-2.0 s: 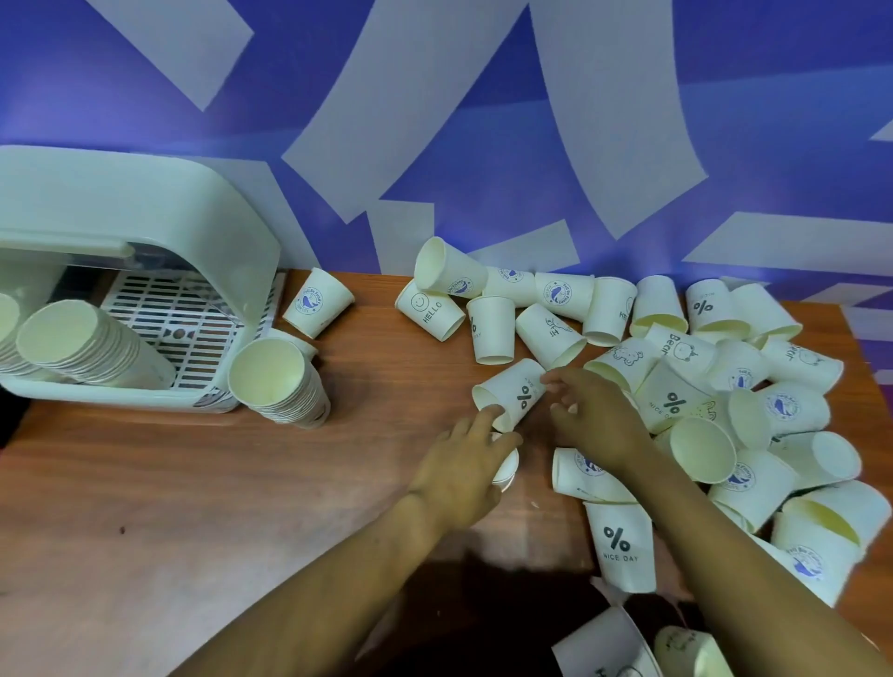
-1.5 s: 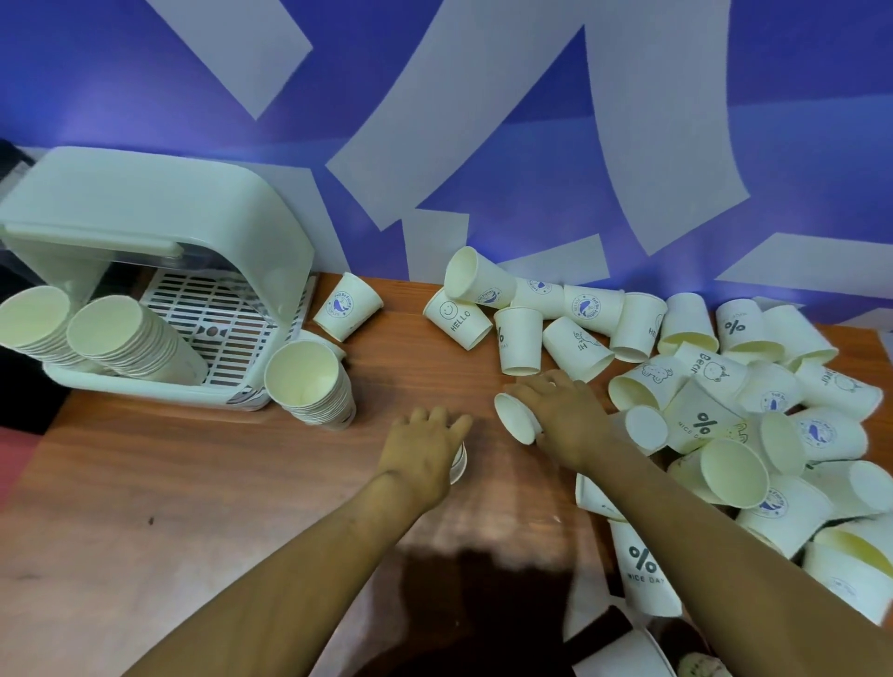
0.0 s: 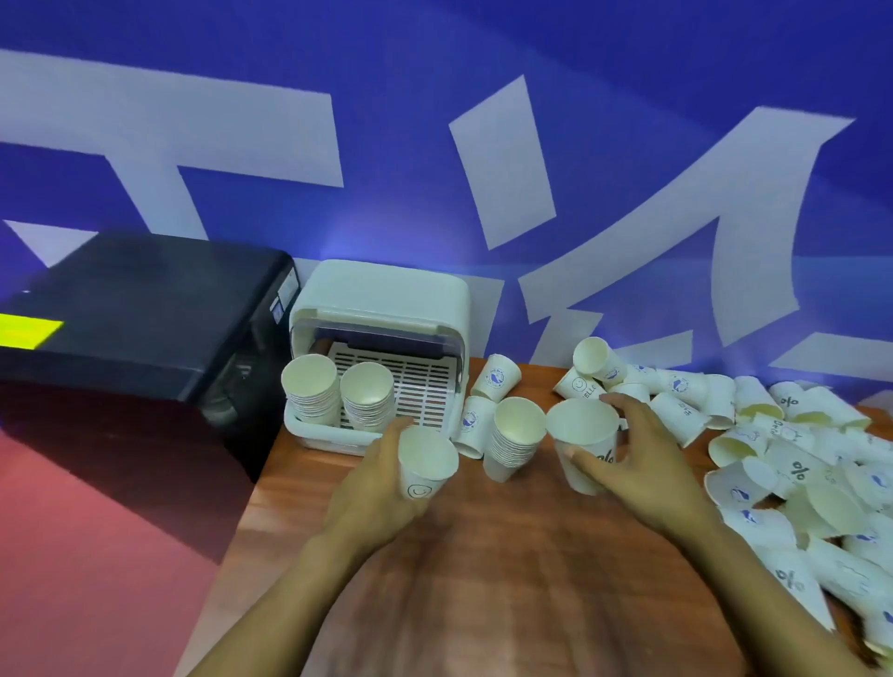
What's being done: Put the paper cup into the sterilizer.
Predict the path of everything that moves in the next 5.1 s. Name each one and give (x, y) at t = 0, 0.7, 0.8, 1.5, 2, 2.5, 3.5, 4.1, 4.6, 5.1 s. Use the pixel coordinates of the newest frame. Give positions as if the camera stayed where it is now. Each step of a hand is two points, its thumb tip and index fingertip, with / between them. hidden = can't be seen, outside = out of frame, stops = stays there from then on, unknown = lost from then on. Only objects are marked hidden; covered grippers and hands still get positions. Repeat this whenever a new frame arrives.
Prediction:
white paper cup with smiley print: (424, 463) (400, 423) (410, 409) (438, 400) (414, 398) (414, 398) hidden hidden hidden hidden
white paper cup with percent print: (585, 442) (489, 427) (499, 421) (535, 405) (504, 384) (430, 385) (417, 408) stops
left hand: (439, 490)/(415, 415) (414, 456)/(409, 393) (426, 445)/(417, 380) (438, 418)/(434, 371) (432, 417)/(438, 366) (376, 397)/(376, 353) (439, 425)/(445, 393) (607, 514)/(595, 477) (822, 629)/(775, 595) outside/(799, 623)
right hand: (564, 449)/(594, 396) (474, 439)/(504, 378) (483, 432)/(513, 374) (519, 419)/(544, 364) (489, 403)/(506, 345) (411, 400)/(444, 352) (485, 440)/(483, 425) (671, 509)/(667, 495) (807, 570)/(802, 543) (785, 580)/(803, 547)

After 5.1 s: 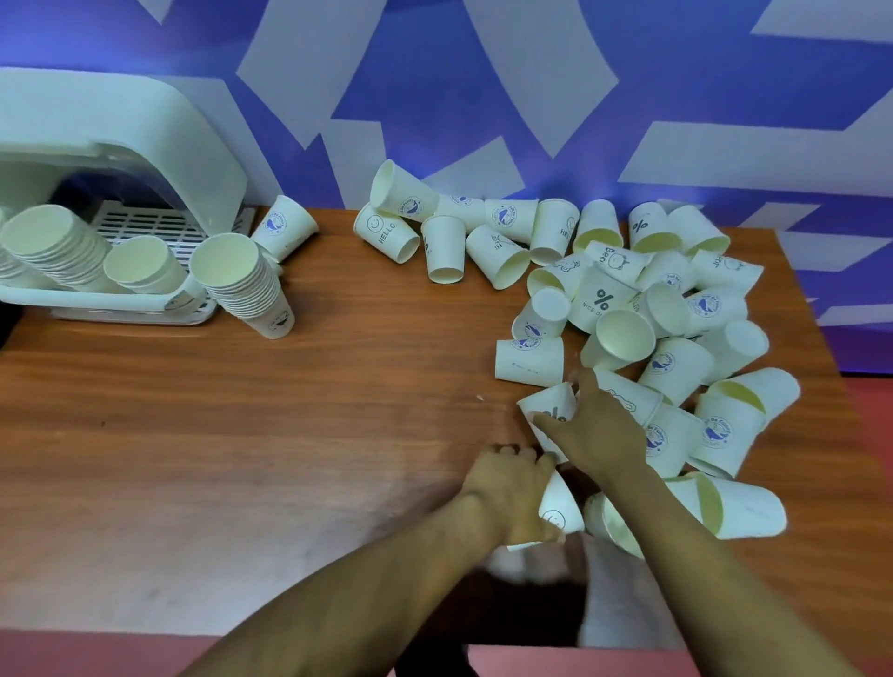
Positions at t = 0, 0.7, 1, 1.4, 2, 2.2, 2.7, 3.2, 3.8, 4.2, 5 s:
white HELLO smiley paper cup: (555, 508) (395, 405) (247, 365) (77, 305) (41, 236) (63, 218) (140, 239) (132, 262) (132, 262) hidden hidden
white percent NICE DAY paper cup: (551, 419) (493, 385) (357, 333) (162, 276) (124, 244) (148, 232) (176, 223) (150, 213) (141, 238) (136, 257) (136, 257)
left hand: (561, 529)/(548, 451) (403, 433)/(384, 355) (246, 397)/(231, 332) (57, 329)/(54, 246) (12, 253)/outside (42, 227)/(14, 153) (114, 246)/(101, 183) (85, 253)/(69, 177) (29, 245)/(8, 166) (22, 235)/(19, 168) (375, 374)/(384, 319)
right hand: (532, 411)/(572, 378) (467, 359)/(513, 323) (317, 313)/(364, 253) (97, 281)/(134, 214) (37, 251)/(96, 177) (65, 235)/(120, 163) (99, 226)/(150, 158) (93, 232)/(94, 145) (65, 240)/(111, 186) (62, 236)/(99, 182) (439, 329)/(442, 313)

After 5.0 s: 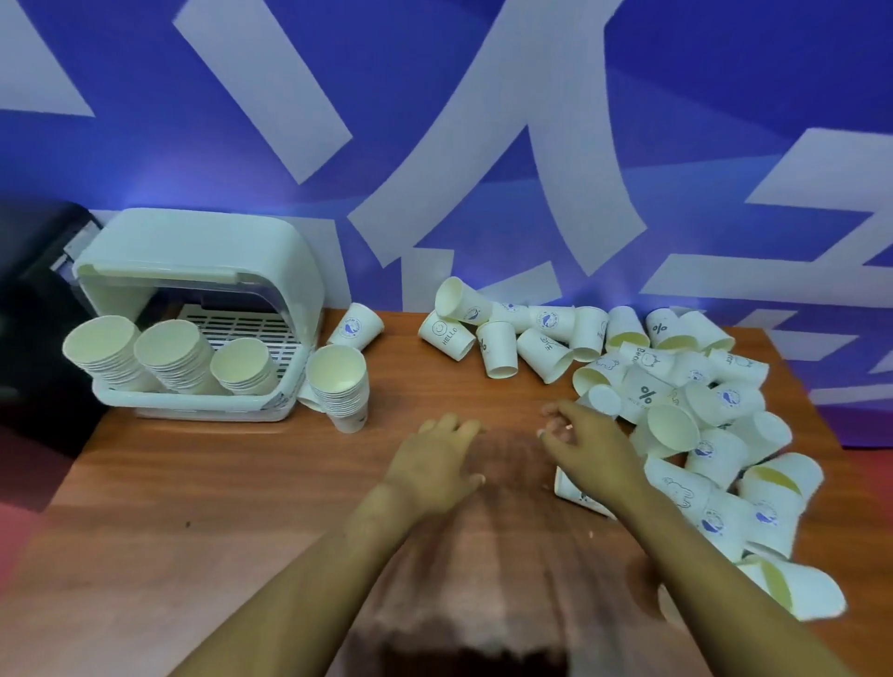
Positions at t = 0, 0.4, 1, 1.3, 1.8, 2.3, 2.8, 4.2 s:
white paper cup with blue logo: (579, 491) (579, 491) (606, 484) (596, 478) (514, 428) (405, 419) (242, 419) (219, 351)
white paper cup with blue logo: (600, 403) (600, 403) (579, 407) (576, 409) (564, 381) (472, 380) (328, 365) (275, 315)
left hand: (486, 473)/(485, 421) (581, 501)/(586, 448) (592, 507)/(603, 457) (587, 491)/(592, 442) (525, 454)/(505, 408) (419, 446)/(401, 382) (251, 424)/(245, 373) (231, 362)/(214, 302)
right hand: (539, 431)/(537, 415) (623, 431)/(615, 396) (596, 414)/(578, 369) (590, 418)/(577, 377) (568, 403)/(576, 366) (469, 403)/(474, 349) (321, 383)/(337, 329) (265, 345)/(288, 289)

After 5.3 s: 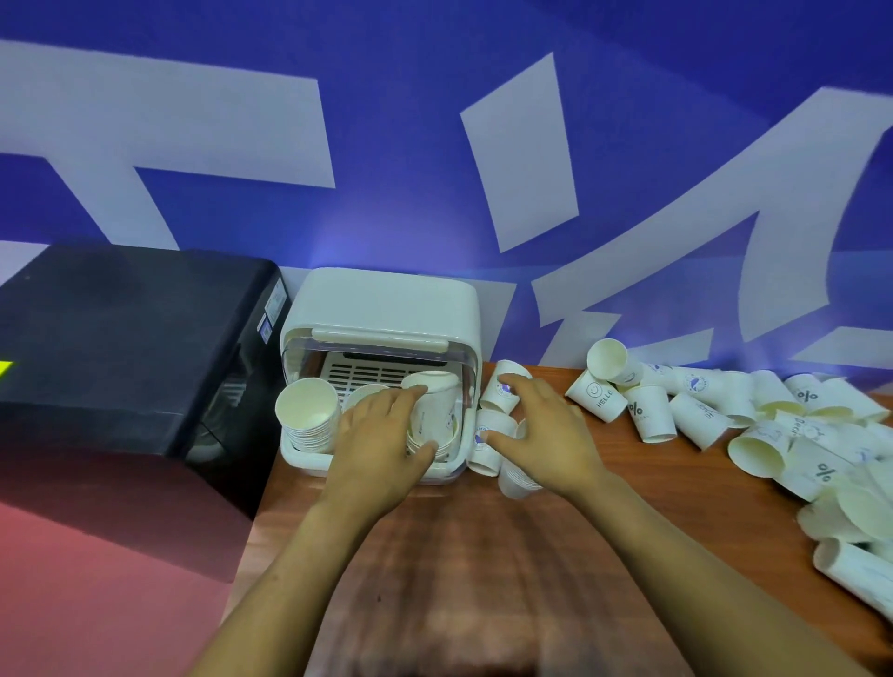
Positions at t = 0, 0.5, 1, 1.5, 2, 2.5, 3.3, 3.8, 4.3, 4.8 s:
white paper cup with blue logo: (490, 442) (490, 442) (490, 442) (490, 442) (494, 453) (505, 434) (526, 357) (416, 408) (420, 408) (435, 402)
white paper cup with blue logo: (505, 385) (505, 385) (505, 385) (505, 385) (505, 385) (514, 373) (576, 316) (502, 396) (494, 416) (500, 407)
left hand: (433, 440)/(421, 384) (412, 419)/(398, 373) (412, 428)/(404, 379) (498, 404)/(515, 387) (513, 414)/(512, 404) (515, 404)/(521, 396) (513, 384)/(534, 357) (402, 431)/(419, 403) (408, 443)/(416, 435) (418, 449)/(426, 446)
right hand: (481, 430)/(498, 375) (436, 418)/(438, 372) (456, 423)/(450, 403) (567, 375)/(565, 364) (532, 386)/(526, 369) (534, 375)/(541, 378) (602, 323)/(597, 316) (533, 382)/(521, 375) (514, 405)/(507, 398) (523, 398)/(516, 393)

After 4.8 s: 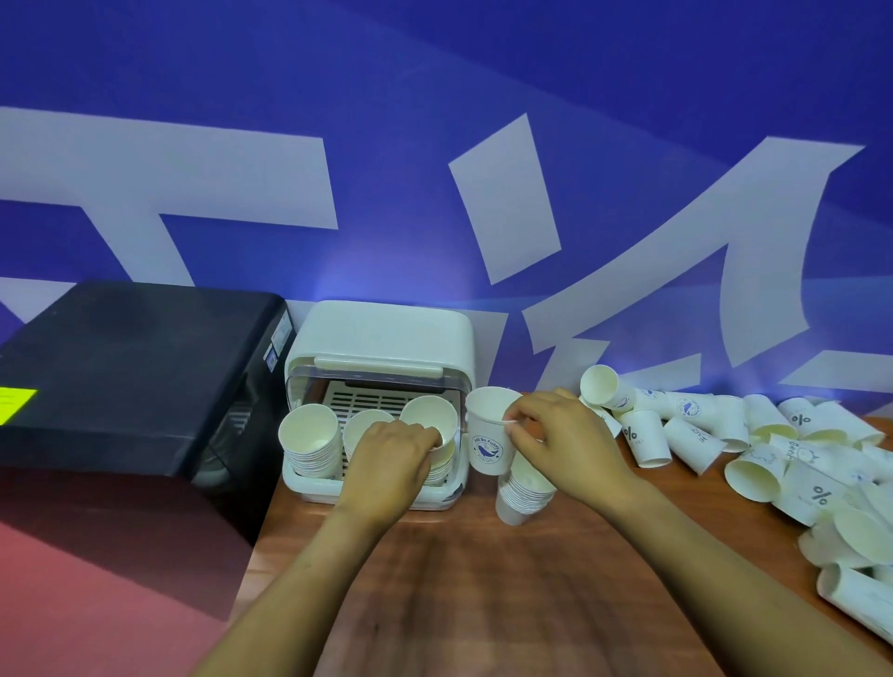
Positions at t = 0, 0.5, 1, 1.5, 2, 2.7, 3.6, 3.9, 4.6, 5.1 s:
white paper cup with blue logo: (430, 426) (428, 445) hidden hidden hidden hidden hidden hidden hidden hidden
white paper cup with blue logo: (491, 430) (480, 434) (429, 424) (437, 443) (437, 443) (437, 443) (437, 443) (437, 443) (437, 443) hidden
white HELLO smiley paper cup: (604, 420) (604, 420) (604, 420) (604, 420) (604, 420) (600, 423) (647, 431) (624, 441) (402, 446) (412, 423)
white paper cup with blue logo: (607, 388) (607, 388) (607, 388) (607, 388) (607, 388) (605, 388) (677, 387) (672, 400) (529, 432) (514, 414)
left hand: (414, 472)/(421, 468) (410, 454)/(417, 419) (374, 449)/(379, 410) (447, 459)/(457, 424) (642, 454)/(636, 426) (606, 409)/(568, 407) (669, 448)/(640, 390) (650, 465)/(612, 387) (413, 468)/(387, 388) (428, 447)/(398, 375)
right hand: (511, 420)/(505, 415) (499, 426)/(494, 421) (444, 431)/(442, 427) (516, 448)/(507, 439) (645, 438)/(633, 427) (619, 401)/(613, 354) (681, 407)/(693, 350) (677, 425)/(696, 366) (518, 461)/(547, 383) (501, 437)/(526, 365)

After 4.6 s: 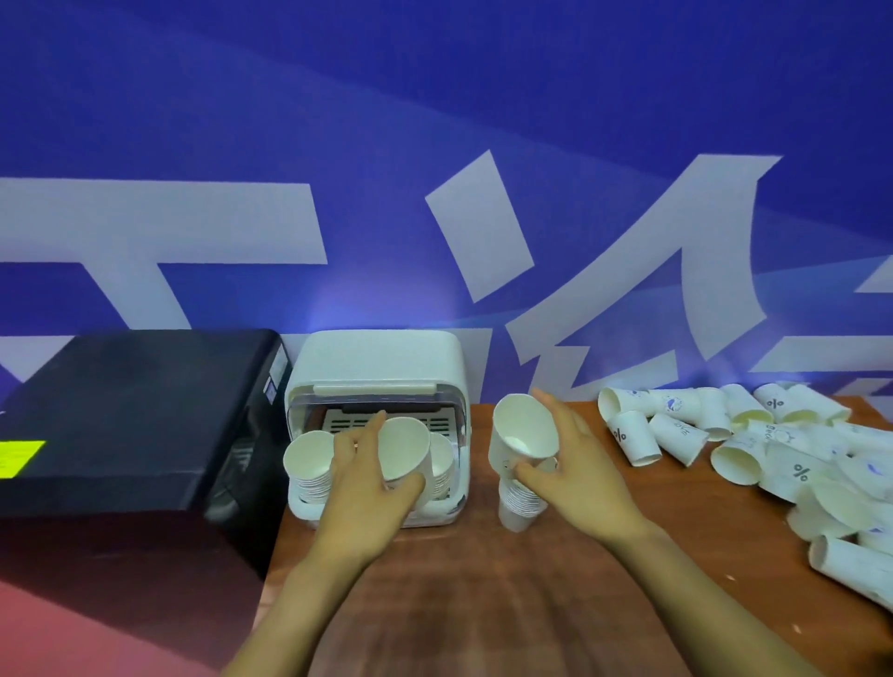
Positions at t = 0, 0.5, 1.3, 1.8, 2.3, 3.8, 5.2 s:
white HELLO smiley paper cup: (405, 458) (411, 437) (423, 454) (423, 454) hidden hidden hidden
white paper cup with blue logo: (522, 434) (507, 419) (515, 424) (443, 422) (428, 453) stops
white paper cup with percent print: (635, 437) (635, 437) (635, 437) (635, 437) (635, 437) (638, 435) (621, 477)
white paper cup with dark lettering: (678, 438) (678, 438) (678, 438) (678, 438) (678, 438) (684, 431) (693, 450)
left hand: (418, 476)/(387, 405) (429, 458)/(395, 393) (435, 463)/(402, 398) (403, 448)/(371, 395) (399, 461)/(372, 403) (655, 438)/(613, 427) (662, 491)/(612, 441)
right hand: (514, 461)/(533, 386) (496, 441)/(512, 372) (506, 442)/(518, 379) (427, 441)/(444, 379) (454, 459)/(464, 395) (690, 442)/(695, 412) (692, 460)/(692, 411)

